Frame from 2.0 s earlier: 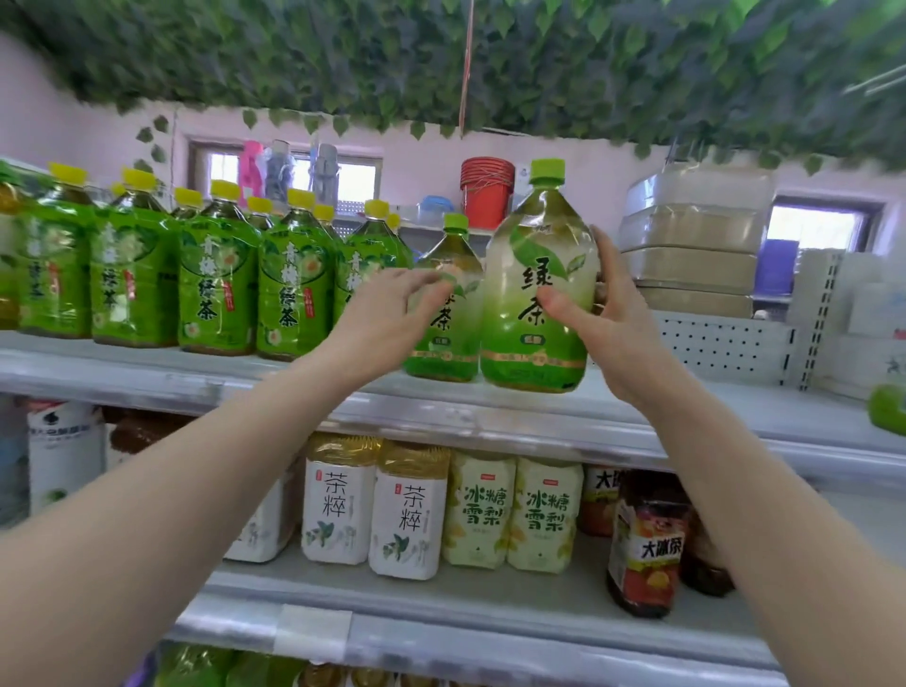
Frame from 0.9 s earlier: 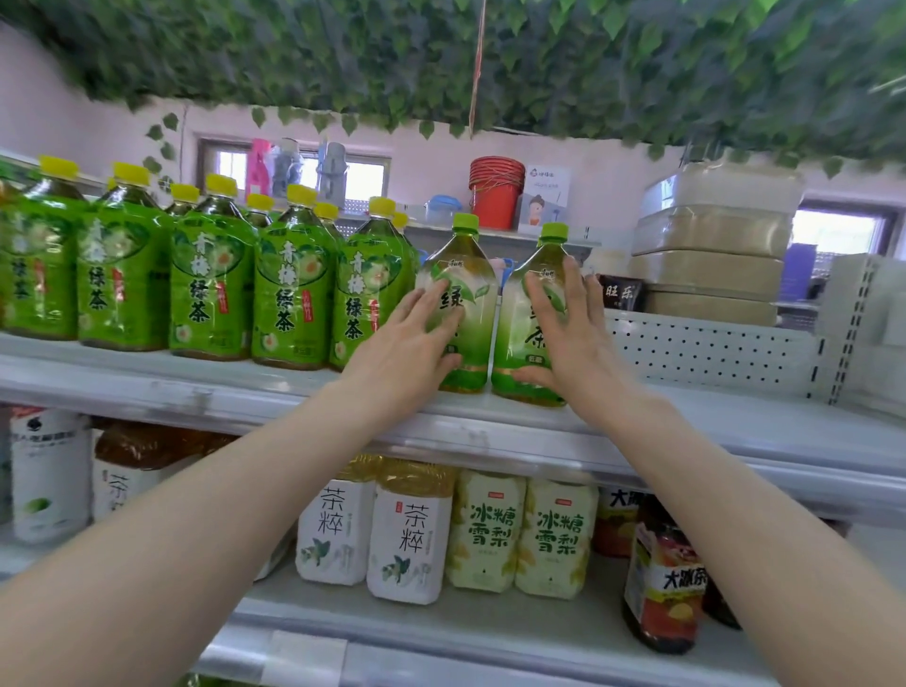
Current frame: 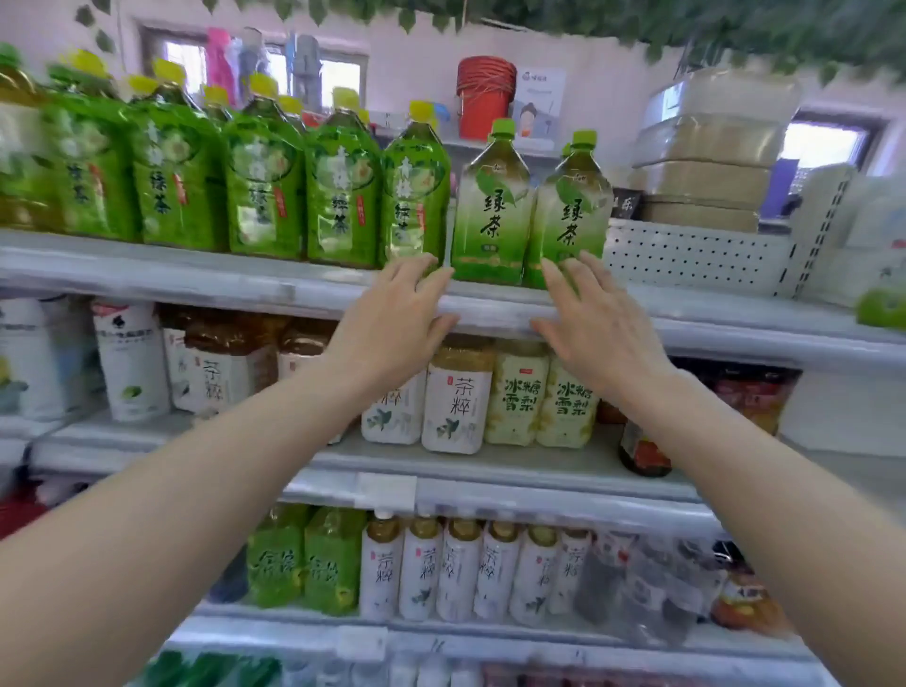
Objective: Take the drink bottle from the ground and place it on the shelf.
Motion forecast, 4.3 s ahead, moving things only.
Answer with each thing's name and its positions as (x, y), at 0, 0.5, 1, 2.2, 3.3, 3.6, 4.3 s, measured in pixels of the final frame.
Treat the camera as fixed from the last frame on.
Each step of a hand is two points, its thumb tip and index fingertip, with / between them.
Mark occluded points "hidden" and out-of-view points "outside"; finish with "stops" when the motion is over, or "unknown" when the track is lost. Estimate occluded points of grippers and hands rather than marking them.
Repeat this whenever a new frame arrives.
green-label green tea bottle: hidden outside outside outside outside outside (422, 680)
left hand: (454, 311)/(446, 262) (337, 631)/(337, 578) outside outside outside outside outside/(406, 607)
right hand: (533, 316)/(550, 258) (436, 686)/(449, 628) outside outside outside outside outside/(610, 611)

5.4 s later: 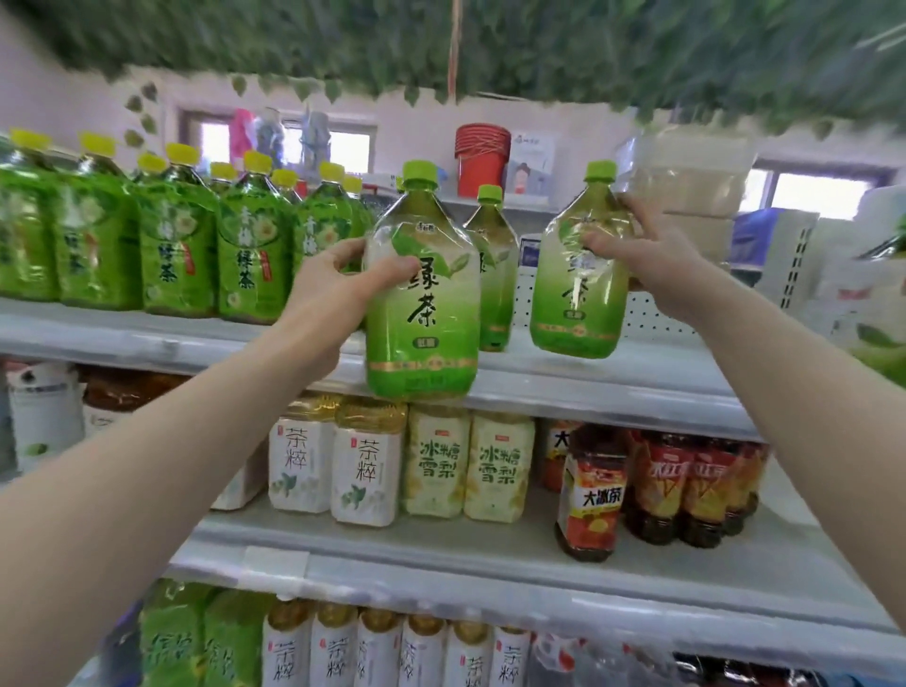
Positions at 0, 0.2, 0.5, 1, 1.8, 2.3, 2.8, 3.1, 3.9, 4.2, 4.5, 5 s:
green-label green tea bottle: (420, 288) (422, 291) (424, 288) (433, 289) (586, 245) (569, 286) (564, 285) (561, 285) (565, 285) (564, 295) stops
green-label green tea bottle: (582, 266) (569, 282) (567, 282) (554, 283) (549, 256) (546, 237) stops
left hand: (416, 267)/(386, 246) (419, 262)/(397, 254) (421, 258)/(401, 251) (433, 256)/(414, 241) (494, 238)/(486, 207) (478, 305)/(490, 230) (500, 318)/(504, 229) (503, 317)/(504, 229) (494, 316)/(487, 234) (473, 351)/(463, 289) (403, 516)/(403, 451) outside
right hand: (584, 240)/(600, 199) (571, 257)/(581, 224) (548, 332)/(579, 225) (547, 323)/(567, 239) (597, 226)/(622, 190) (567, 275)/(597, 234) (537, 328)/(568, 232) (540, 330)/(565, 236) (561, 314)/(573, 241) (576, 349)/(591, 280) (541, 529)/(561, 457) outside

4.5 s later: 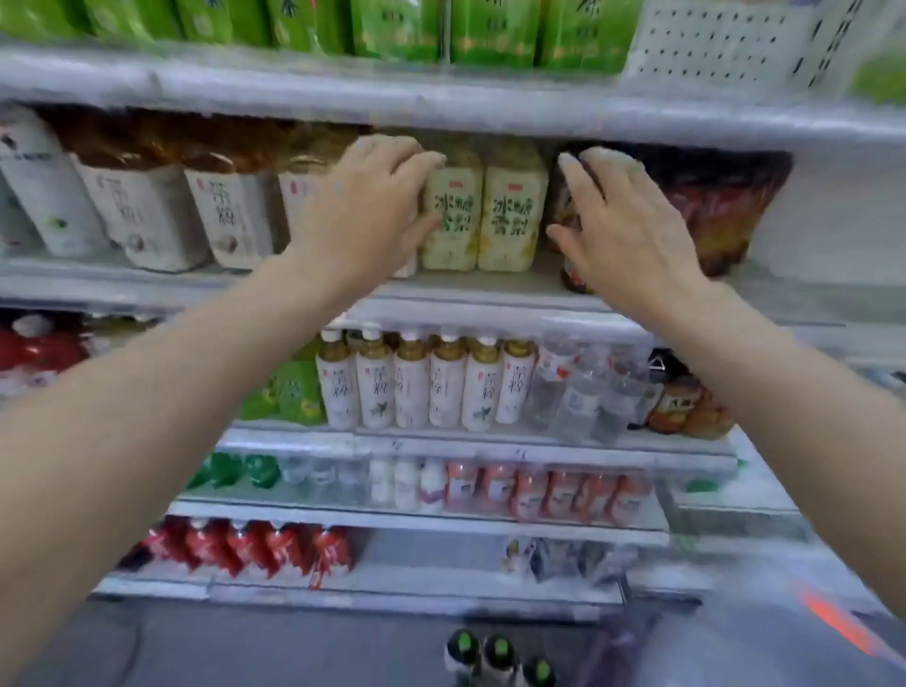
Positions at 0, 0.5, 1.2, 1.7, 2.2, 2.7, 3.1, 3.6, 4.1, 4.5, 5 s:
white-label green tea bottle: hidden outside outside outside outside outside (422, 630) (406, 469) (474, 158) outside outside
white-label green tea bottle: (537, 673) (537, 673) (537, 673) (532, 686) outside outside (517, 644) (534, 467) (691, 91) outside outside
left hand: (436, 214)/(430, 155) (417, 531)/(417, 496) outside outside/(454, 682) outside outside/(425, 669) (426, 652)/(415, 586) (415, 473)/(396, 402) (511, 83)/(465, 88) outside outside
right hand: (560, 229)/(583, 160) (501, 568)/(513, 525) outside/(544, 674) outside outside outside (509, 644)/(542, 603) (527, 462)/(574, 402) (725, 21)/outside outside outside

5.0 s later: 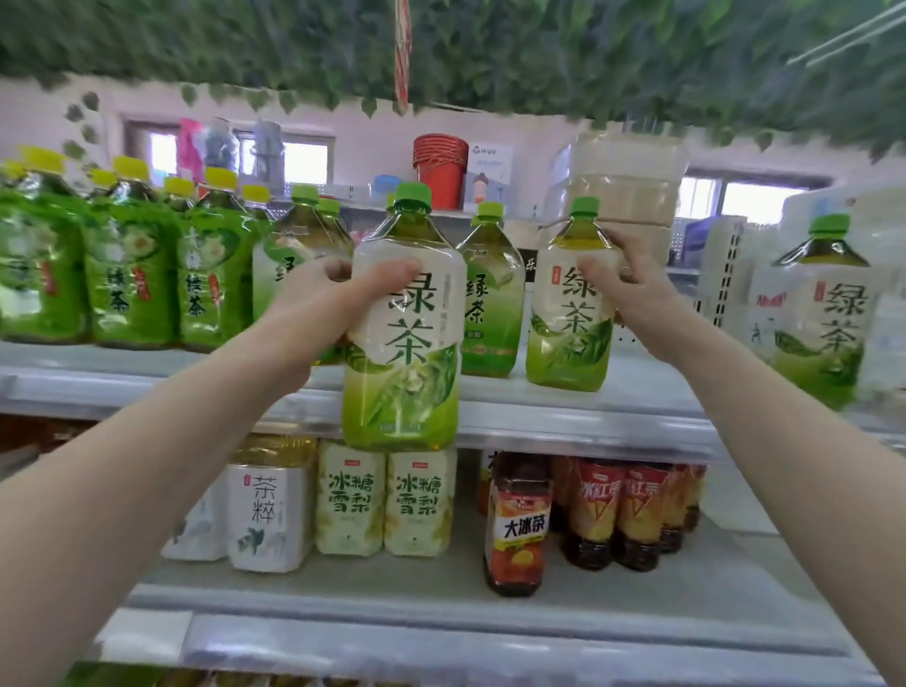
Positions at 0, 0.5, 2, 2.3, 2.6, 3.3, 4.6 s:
white-label green tea bottle: (405, 326) (407, 325) (572, 298) (576, 303) (572, 303) (563, 302) hidden
white-label green tea bottle: (573, 300) (564, 299) hidden (562, 250) (562, 250) (562, 250) hidden
left hand: (417, 266)/(401, 276) (419, 263)/(406, 275) (490, 323)/(478, 264) (492, 322)/(484, 261) (486, 327)/(484, 261) (486, 325)/(486, 260) outside
right hand: (581, 263)/(595, 233) (540, 327)/(592, 233) (575, 290)/(608, 238) (562, 310)/(610, 211) (550, 327)/(588, 229) (543, 325)/(576, 239) outside

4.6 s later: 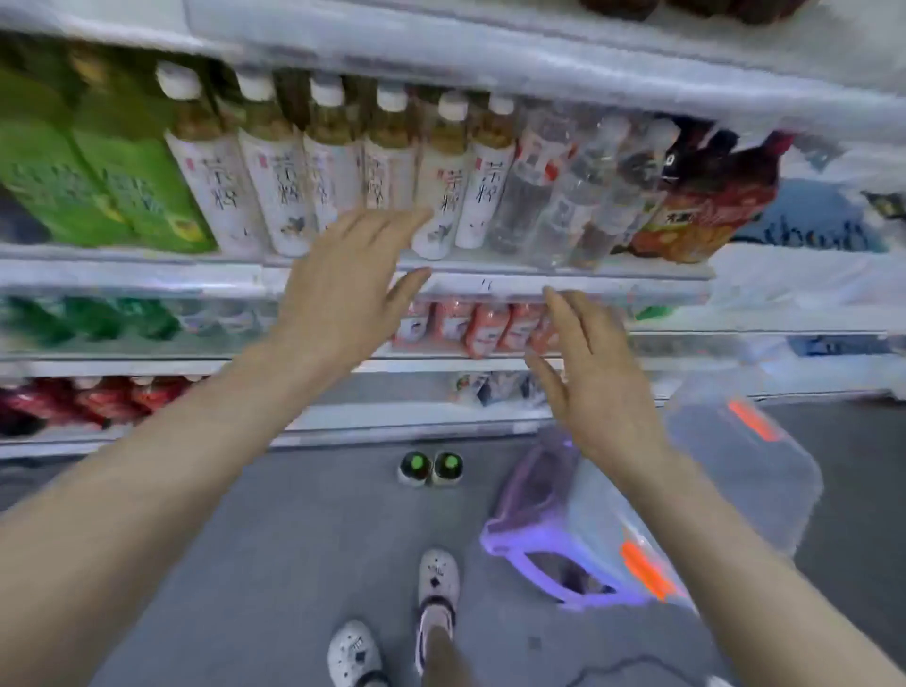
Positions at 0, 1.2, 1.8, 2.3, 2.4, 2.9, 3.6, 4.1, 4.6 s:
white-label green tea bottle: (413, 467) (416, 468) (406, 484) (378, 527) (377, 525) (380, 480) (464, 337) hidden hidden
white-label green tea bottle: (447, 467) (446, 466) (446, 472) (452, 530) (453, 533) (479, 506) (750, 343) hidden hidden
left hand: (420, 268)/(419, 211) (407, 484)/(412, 446) (406, 499)/(400, 468) (390, 533)/(370, 502) (388, 529)/(363, 499) (392, 493)/(367, 442) (486, 295)/(428, 159) unknown
right hand: (534, 350)/(555, 293) (445, 488)/(455, 450) (441, 489)/(456, 466) (440, 536)/(466, 519) (442, 539)/(467, 519) (463, 515)/(497, 479) (705, 311)/(794, 199) unknown

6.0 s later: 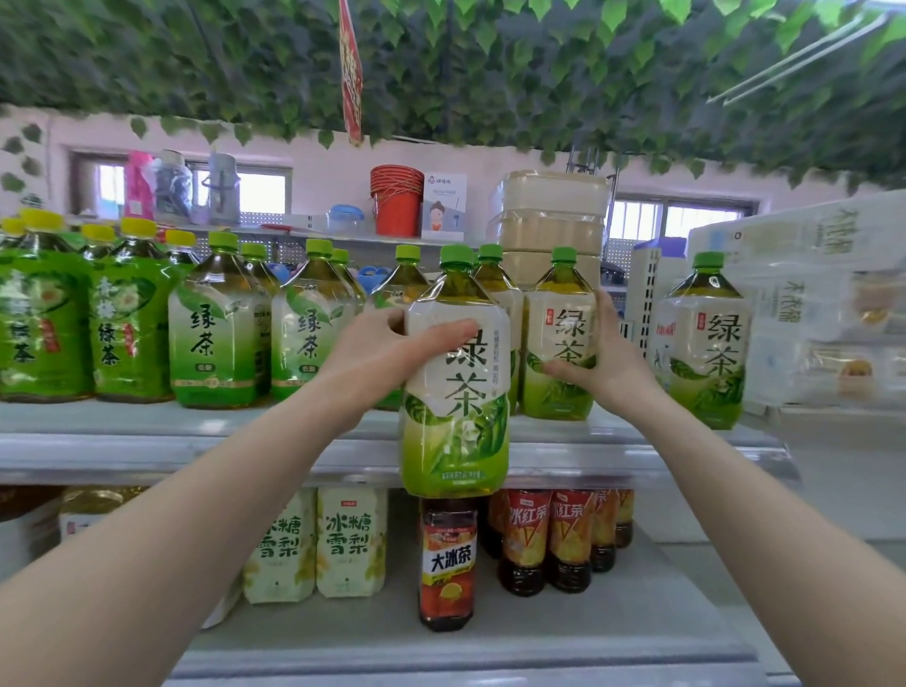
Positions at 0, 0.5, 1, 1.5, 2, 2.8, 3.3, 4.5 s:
white-label green tea bottle: (456, 377) (503, 430) (691, 371) (644, 326) (643, 346) (642, 344) (647, 346) (632, 344)
white-label green tea bottle: (702, 344) (702, 344) (702, 344) (702, 344) (702, 344) (702, 344) (732, 349) (719, 346)
left hand: (475, 329)/(457, 329) (542, 383)/(513, 375) (601, 317)/(566, 282) (548, 328)/(562, 273) (557, 329)/(564, 275) (566, 334)/(562, 274) (657, 393)/(630, 270) (573, 354)/(579, 275)
right hand: (544, 368)/(596, 287) (541, 406)/(527, 372) (714, 345)/(714, 306) (647, 303)/(681, 259) (654, 320)/(655, 278) (661, 303)/(693, 248) (682, 292)/(718, 281) (614, 362)/(616, 277)

